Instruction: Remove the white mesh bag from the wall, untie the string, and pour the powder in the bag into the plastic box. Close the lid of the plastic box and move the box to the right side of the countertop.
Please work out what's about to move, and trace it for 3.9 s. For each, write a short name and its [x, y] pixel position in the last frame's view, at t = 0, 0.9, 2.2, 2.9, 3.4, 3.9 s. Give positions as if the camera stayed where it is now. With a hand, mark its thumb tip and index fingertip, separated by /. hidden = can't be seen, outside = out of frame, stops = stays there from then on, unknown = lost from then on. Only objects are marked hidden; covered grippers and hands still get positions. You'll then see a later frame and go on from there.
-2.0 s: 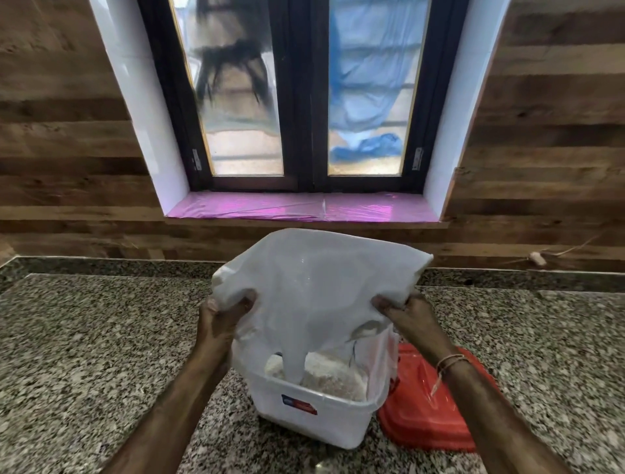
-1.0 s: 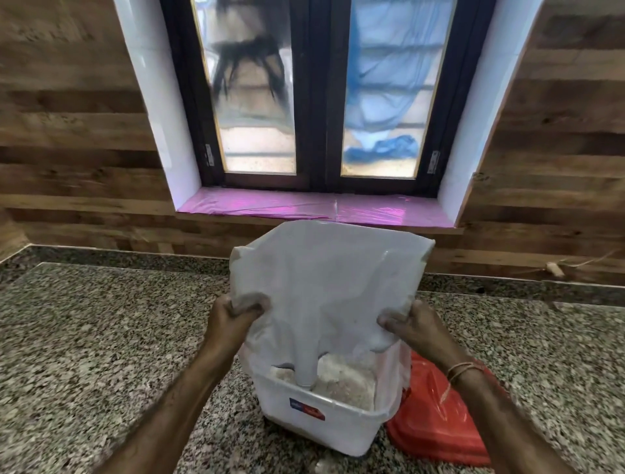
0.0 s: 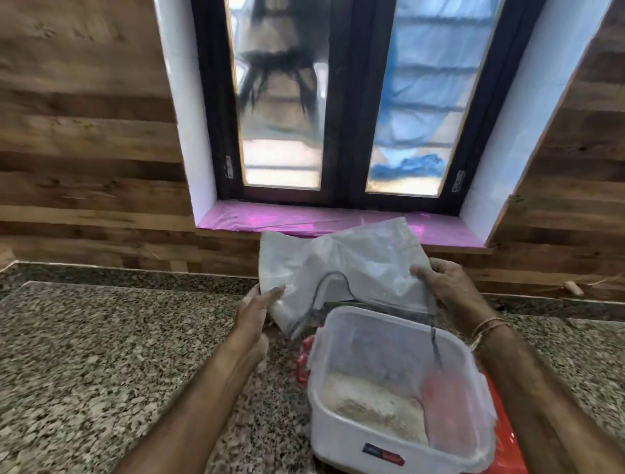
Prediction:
translucent white bag: [344, 269] [191, 399] [156, 400] stops
red plastic lid: [504, 440] [504, 440] [504, 440] [484, 420] [538, 365] [402, 355]
left hand: [286, 289]/[283, 282] [98, 446]/[93, 415] [388, 364]/[362, 319] [515, 392]/[467, 334] [543, 360]/[467, 325] [374, 344]/[318, 325]
right hand: [412, 269]/[405, 271] [238, 412]/[244, 393] [452, 344]/[467, 329] [530, 425]/[554, 436] [610, 395]/[605, 385] [473, 356]/[471, 354]

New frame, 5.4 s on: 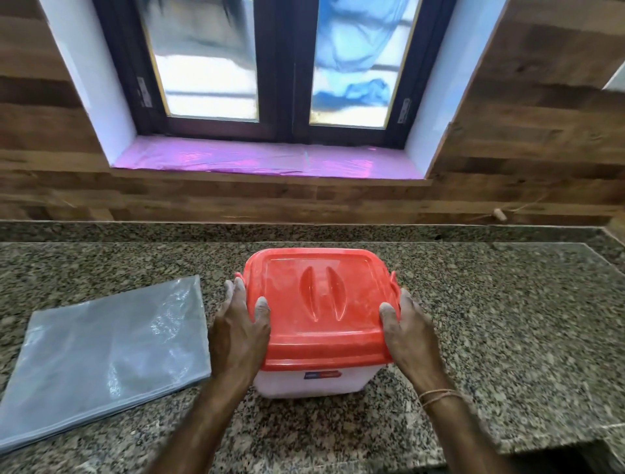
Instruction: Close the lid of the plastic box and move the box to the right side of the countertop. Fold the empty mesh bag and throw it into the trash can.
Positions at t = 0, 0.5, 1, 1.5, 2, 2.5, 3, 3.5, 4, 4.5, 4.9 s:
translucent white bag: [109, 352] [109, 352] [109, 352] [109, 352] [136, 352] [142, 365] [156, 381] [160, 392] [146, 294] [168, 380] [183, 389]
translucent plastic box: [317, 376] [319, 345] [311, 255] [310, 250] stops
red plastic lid: [320, 301] [322, 272] [313, 203] stops
left hand: [262, 294]/[233, 272] [269, 265]/[252, 266] [277, 192]/[267, 199] [261, 198]/[229, 207] [43, 395]/outside [41, 392]/outside [85, 341]/[70, 320] [71, 362]/[63, 370] [16, 283]/[16, 308] [82, 412]/[41, 382] [132, 405]/[90, 380]
right hand: [387, 299]/[402, 283] [369, 264]/[378, 266] [349, 195]/[354, 208] [355, 198]/[389, 199] [183, 351]/[209, 342] [208, 341]/[195, 350] [175, 356]/[171, 365] [185, 364]/[180, 374] [168, 266]/[162, 281] [219, 377]/[226, 385] [219, 358]/[235, 355]

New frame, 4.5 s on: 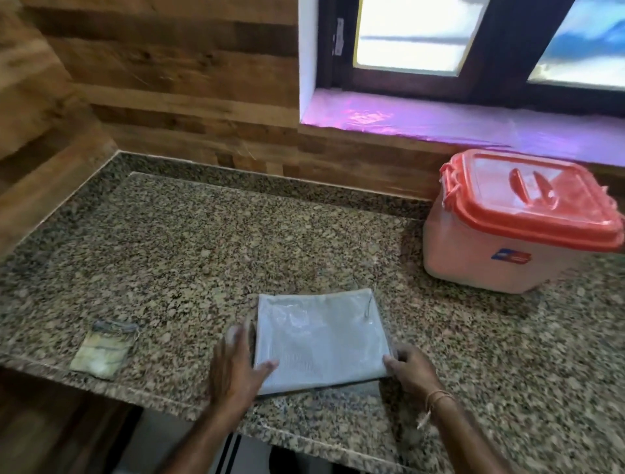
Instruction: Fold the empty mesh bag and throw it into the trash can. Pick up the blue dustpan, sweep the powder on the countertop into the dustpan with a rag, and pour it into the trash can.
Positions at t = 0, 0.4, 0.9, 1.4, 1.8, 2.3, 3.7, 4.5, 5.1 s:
translucent white bag: [320, 339] [335, 351] [343, 347] [329, 295] [326, 366] [291, 364] outside outside outside
left hand: [277, 358]/[244, 321] [317, 366]/[274, 328] [316, 336]/[317, 343] [307, 297]/[303, 312] [305, 387]/[300, 398] [263, 384]/[254, 397] outside outside outside
right hand: [384, 361]/[395, 372] [390, 343]/[403, 343] [382, 341]/[375, 343] [386, 291]/[376, 309] [364, 365]/[382, 380] [335, 359]/[324, 368] outside outside outside

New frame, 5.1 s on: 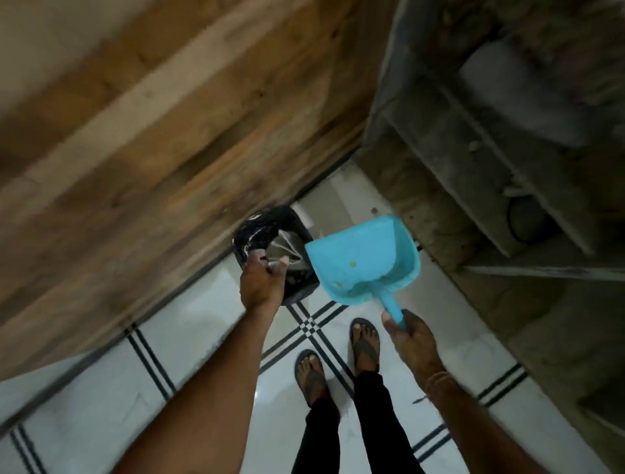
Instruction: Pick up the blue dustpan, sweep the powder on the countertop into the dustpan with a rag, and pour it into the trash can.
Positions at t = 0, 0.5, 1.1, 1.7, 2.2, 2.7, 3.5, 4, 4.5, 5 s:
blue dustpan: [364, 262] [624, 373] outside outside outside outside outside outside outside outside
left hand: [285, 257]/[267, 255] [608, 313]/[521, 255] outside outside outside outside outside unknown
right hand: [382, 315]/[387, 329] outside outside outside outside outside outside outside outside outside

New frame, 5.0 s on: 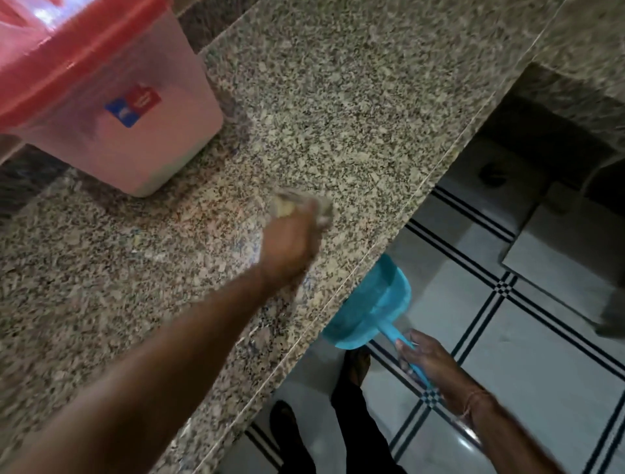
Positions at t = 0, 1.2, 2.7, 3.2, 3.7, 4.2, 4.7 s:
blue dustpan: [371, 306] [301, 429] [291, 417] [289, 420] [275, 436] [282, 444] [277, 459]
small yellowish rag: [301, 206] [107, 380] outside [159, 455] [184, 425] [233, 398] [256, 399]
left hand: [321, 212]/[319, 207] [130, 381]/[131, 369] outside [175, 462]/[161, 456] [170, 432]/[166, 420] [244, 414]/[243, 409] [252, 419]/[240, 401]
right hand: [393, 341]/[397, 352] outside [339, 435]/[344, 435] [333, 437]/[340, 445] [319, 450]/[327, 453] [323, 466]/[333, 472] outside

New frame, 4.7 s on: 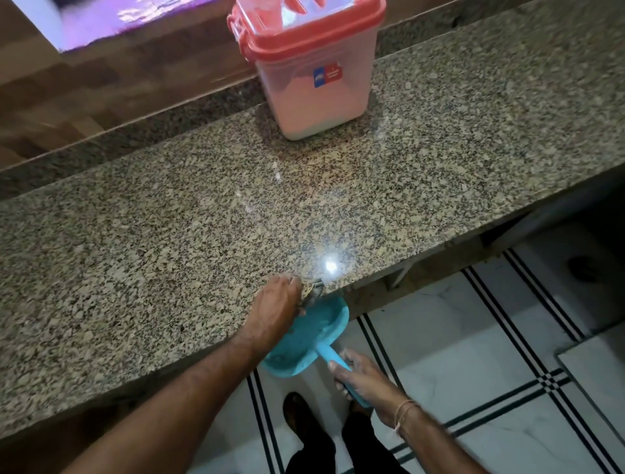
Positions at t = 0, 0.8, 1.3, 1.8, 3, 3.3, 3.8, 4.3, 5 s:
blue dustpan: [309, 336] [297, 335] [308, 333] [300, 338] [296, 344] [300, 344] [290, 346] [282, 363] outside
small yellowish rag: [310, 294] [267, 290] [323, 281] [296, 297] [296, 300] [292, 313] [297, 299] [262, 345] outside
left hand: [301, 306]/[299, 289] [274, 297]/[264, 289] [323, 292]/[317, 282] [296, 307]/[289, 300] [294, 302]/[289, 297] [293, 307]/[283, 320] [293, 303]/[287, 300] [267, 361]/[256, 356] outside
right hand: [329, 364]/[337, 371] [324, 360]/[332, 366] [329, 358]/[337, 363] [321, 367]/[325, 373] [313, 376]/[319, 383] [310, 377]/[317, 386] [306, 382]/[312, 389] [304, 403]/[310, 410] outside

